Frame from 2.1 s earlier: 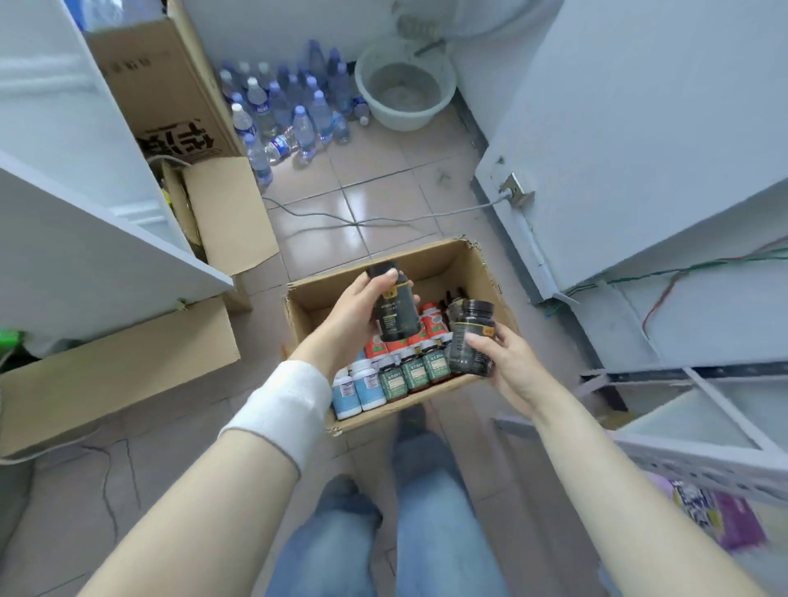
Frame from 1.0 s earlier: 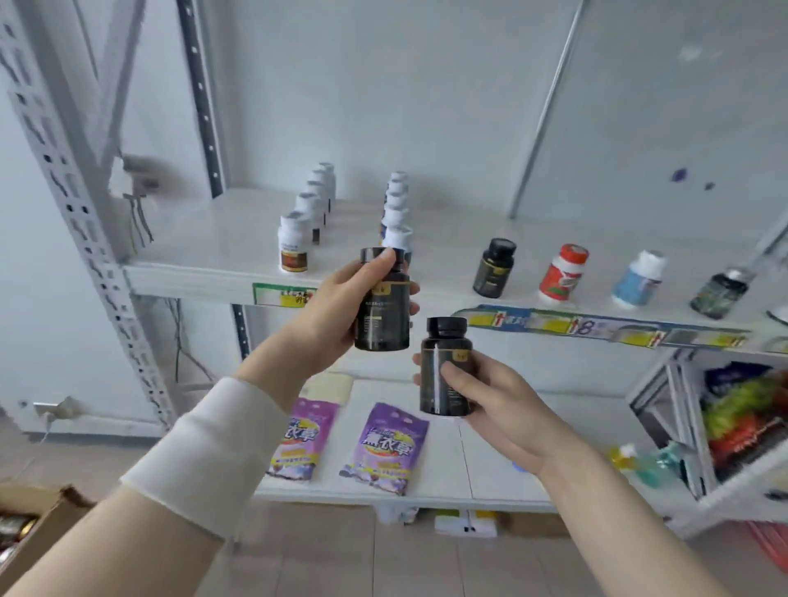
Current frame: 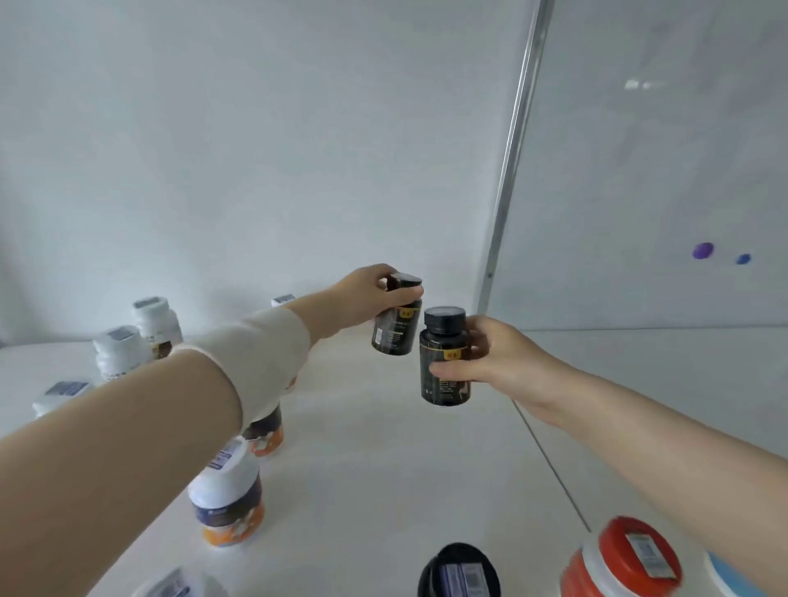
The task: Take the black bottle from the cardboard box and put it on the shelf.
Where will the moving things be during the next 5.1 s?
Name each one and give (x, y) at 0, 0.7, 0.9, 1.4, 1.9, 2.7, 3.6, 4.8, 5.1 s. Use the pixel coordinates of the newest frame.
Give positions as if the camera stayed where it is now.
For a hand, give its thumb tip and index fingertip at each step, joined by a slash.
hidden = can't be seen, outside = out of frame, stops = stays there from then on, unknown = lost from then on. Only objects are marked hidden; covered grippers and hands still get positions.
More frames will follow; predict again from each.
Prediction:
black bottle with gold label: (445, 357) (404, 348) (404, 349) (411, 355) stops
left hand: (420, 288)/(409, 287) (408, 312)/(397, 309) (408, 314)/(396, 307) (400, 286)/(382, 262) (143, 440)/(150, 348) unknown
right hand: (428, 367)/(435, 329) (390, 372)/(403, 336) (390, 374)/(404, 338) (409, 355)/(433, 303) (301, 473)/(325, 386) unknown

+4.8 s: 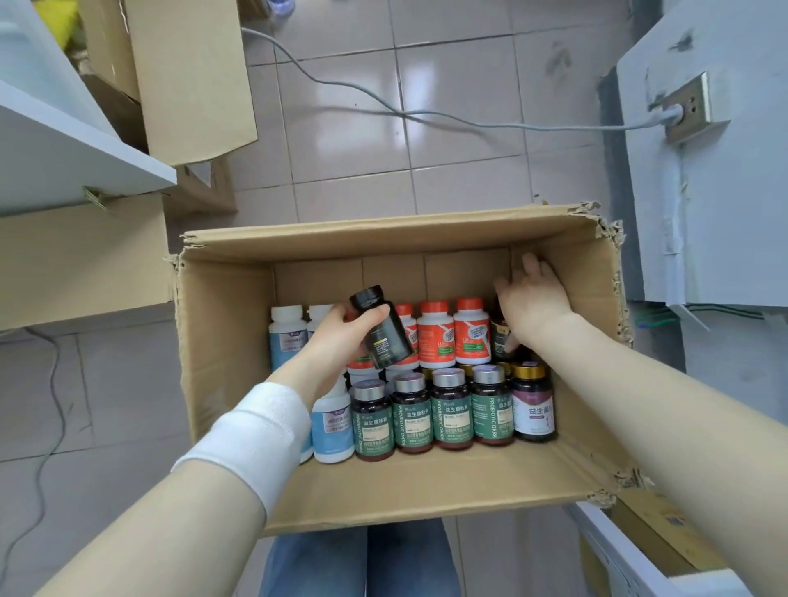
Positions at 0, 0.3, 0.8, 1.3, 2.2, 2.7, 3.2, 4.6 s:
black bottle with gold label: (502, 332) (515, 307) outside hidden hidden hidden hidden hidden
right hand: (505, 341)/(505, 284) (499, 331)/(517, 266) outside unknown

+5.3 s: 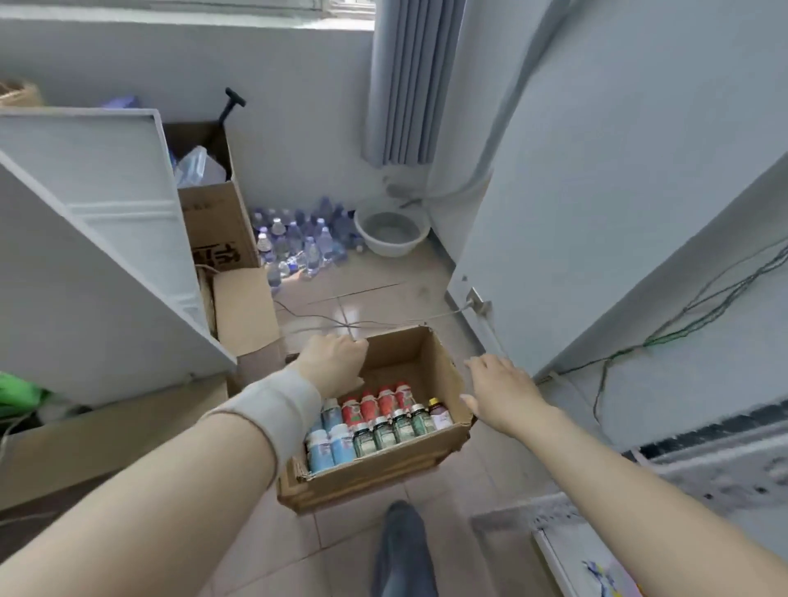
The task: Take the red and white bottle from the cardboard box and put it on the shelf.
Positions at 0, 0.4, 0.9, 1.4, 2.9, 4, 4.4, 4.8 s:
left hand: (364, 373)/(361, 346) (372, 395)/(361, 384) (388, 387)/(379, 384) (386, 378)/(381, 373) unknown
right hand: (460, 390)/(467, 360) (419, 393)/(423, 382) (398, 402)/(408, 402) (404, 395)/(416, 391) unknown

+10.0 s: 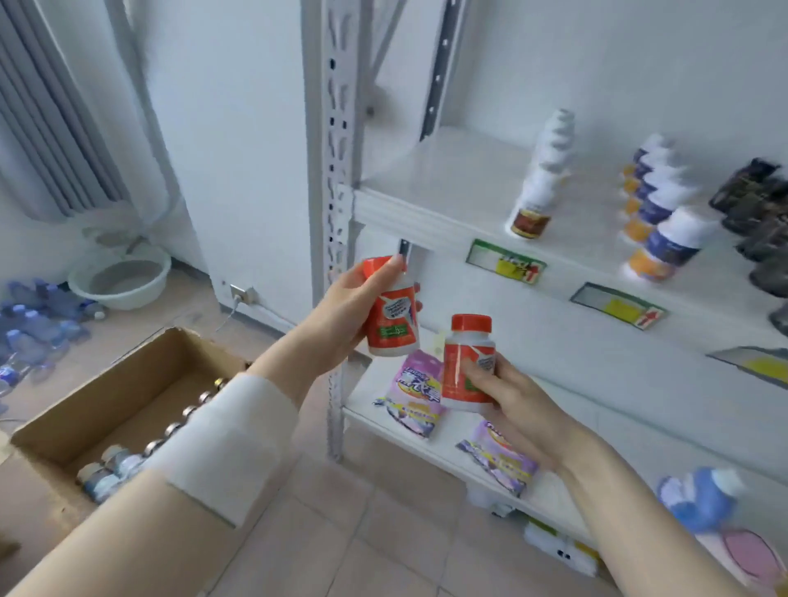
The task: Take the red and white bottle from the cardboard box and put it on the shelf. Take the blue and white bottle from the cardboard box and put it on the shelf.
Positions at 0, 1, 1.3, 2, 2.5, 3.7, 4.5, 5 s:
red and white bottle: (390, 306) outside outside outside outside stops
red and white bottle: (468, 362) outside outside outside outside stops
left hand: (398, 260)/(406, 269) outside outside outside outside outside (108, 473)/(106, 467) (120, 474)/(117, 464)
right hand: (454, 364)/(441, 352) outside outside outside outside (81, 329)/(85, 297) (131, 462)/(139, 448) (140, 467)/(133, 451)

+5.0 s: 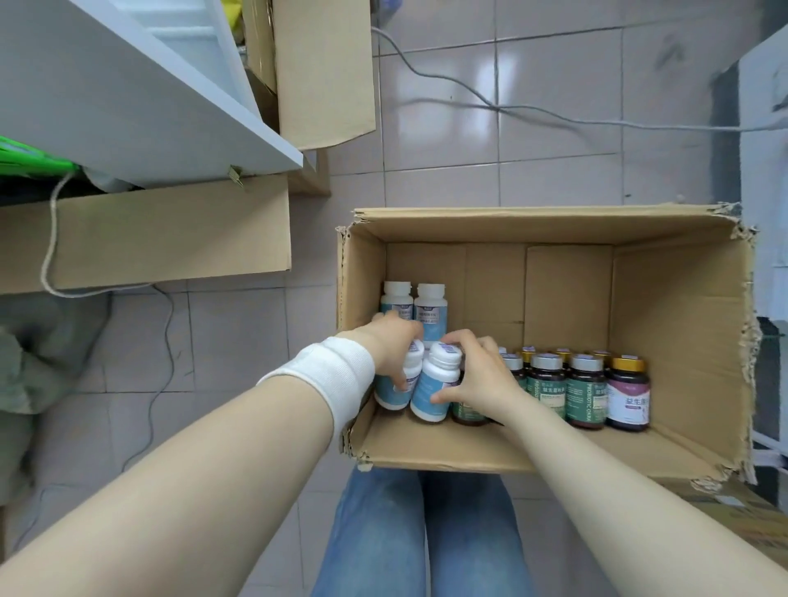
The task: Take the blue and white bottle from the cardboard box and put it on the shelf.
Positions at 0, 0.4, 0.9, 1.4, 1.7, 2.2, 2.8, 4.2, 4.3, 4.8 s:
blue and white bottle: (398, 377) (433, 345) hidden hidden hidden hidden hidden hidden hidden hidden
blue and white bottle: (435, 383) (526, 394) hidden hidden hidden hidden hidden hidden hidden hidden
left hand: (406, 386)/(414, 336) (447, 356)/(462, 269) unknown
right hand: (429, 402)/(439, 343) (508, 405)/(543, 335) unknown

